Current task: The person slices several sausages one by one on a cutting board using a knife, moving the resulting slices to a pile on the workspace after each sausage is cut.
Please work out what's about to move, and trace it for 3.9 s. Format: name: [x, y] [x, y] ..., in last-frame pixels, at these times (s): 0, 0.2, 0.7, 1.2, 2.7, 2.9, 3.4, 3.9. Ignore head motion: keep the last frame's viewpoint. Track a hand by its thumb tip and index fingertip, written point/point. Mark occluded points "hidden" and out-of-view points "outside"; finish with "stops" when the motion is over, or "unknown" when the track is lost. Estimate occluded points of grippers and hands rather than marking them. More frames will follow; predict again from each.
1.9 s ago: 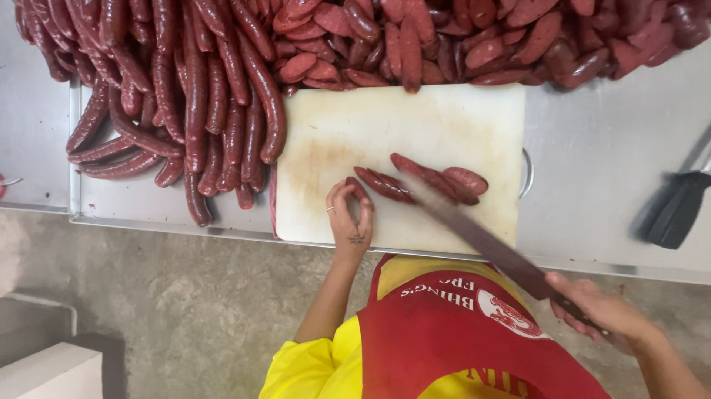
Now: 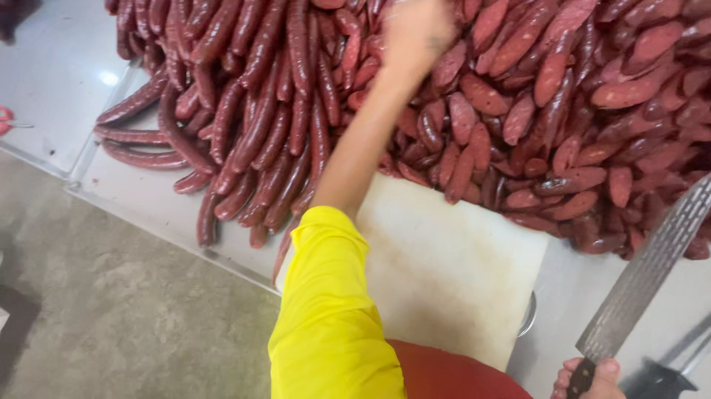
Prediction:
long kitchen knife with dark handle: [637, 286] [608, 280] [675, 332] [610, 310] [444, 280] [496, 341] [486, 344] [515, 383]
long dark red sausage: hidden hidden [312, 97] [455, 308] [418, 283] stops
left hand: [443, 13]/[441, 6] [312, 51]/[290, 36] [316, 135]/[306, 118] [393, 292]/[409, 268] [477, 337]/[474, 328] [474, 336]/[469, 326] [476, 333]/[472, 322] [459, 324]/[454, 314]
right hand: [622, 363]/[581, 366] [591, 360]/[550, 365] outside outside [499, 350]/[497, 335] outside outside outside

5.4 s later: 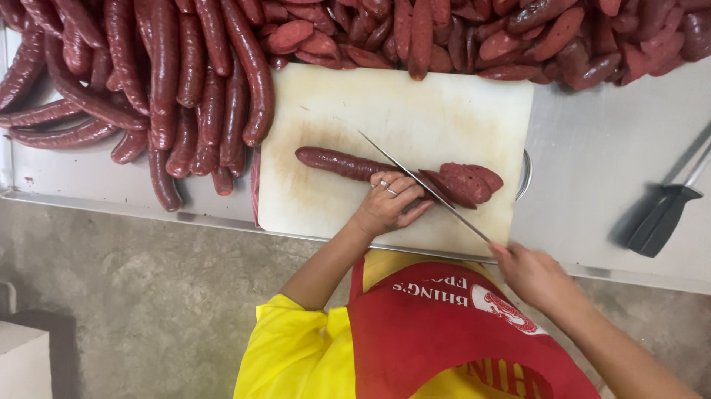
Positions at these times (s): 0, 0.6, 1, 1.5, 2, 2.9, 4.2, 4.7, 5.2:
long kitchen knife with dark handle: [442, 202] [469, 213] [488, 226] [408, 169] [495, 242] [486, 241] [372, 160] [452, 233] [360, 162]
long dark red sausage: [389, 174] [397, 175] [412, 176] [412, 178] [414, 176] stops
left hand: [428, 201]/[422, 192] [396, 191]/[373, 156] [426, 200]/[430, 188] [433, 204]/[431, 196] [412, 195]/[404, 185] [396, 191]/[389, 183] [382, 186]/[378, 178] [362, 180]/[358, 172] [361, 181]/[359, 174]
right hand: [492, 243]/[501, 253] [525, 250]/[525, 255] [557, 282]/[567, 280] [464, 214]/[479, 228] [561, 299]/[553, 282] [552, 300]/[539, 279] [424, 206]/[439, 210] [509, 284]/[520, 292] [416, 207]/[427, 215]

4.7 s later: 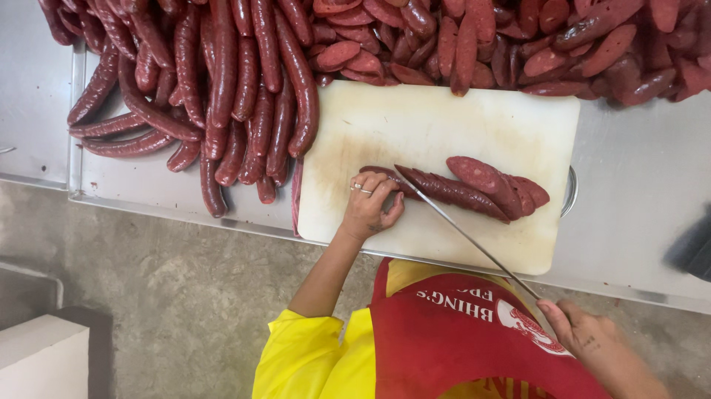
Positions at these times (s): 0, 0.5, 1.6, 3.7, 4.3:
long kitchen knife with dark handle: [484, 252] [396, 176] [411, 197] outside [551, 185]
left hand: [398, 193]/[396, 186] [397, 194]/[396, 187] [378, 191]/[375, 183] outside [287, 8]/outside
right hand: [545, 307]/[556, 317] [450, 223]/[460, 232] [458, 228]/[476, 254] [690, 221]/[644, 233] [558, 246]/[553, 249]

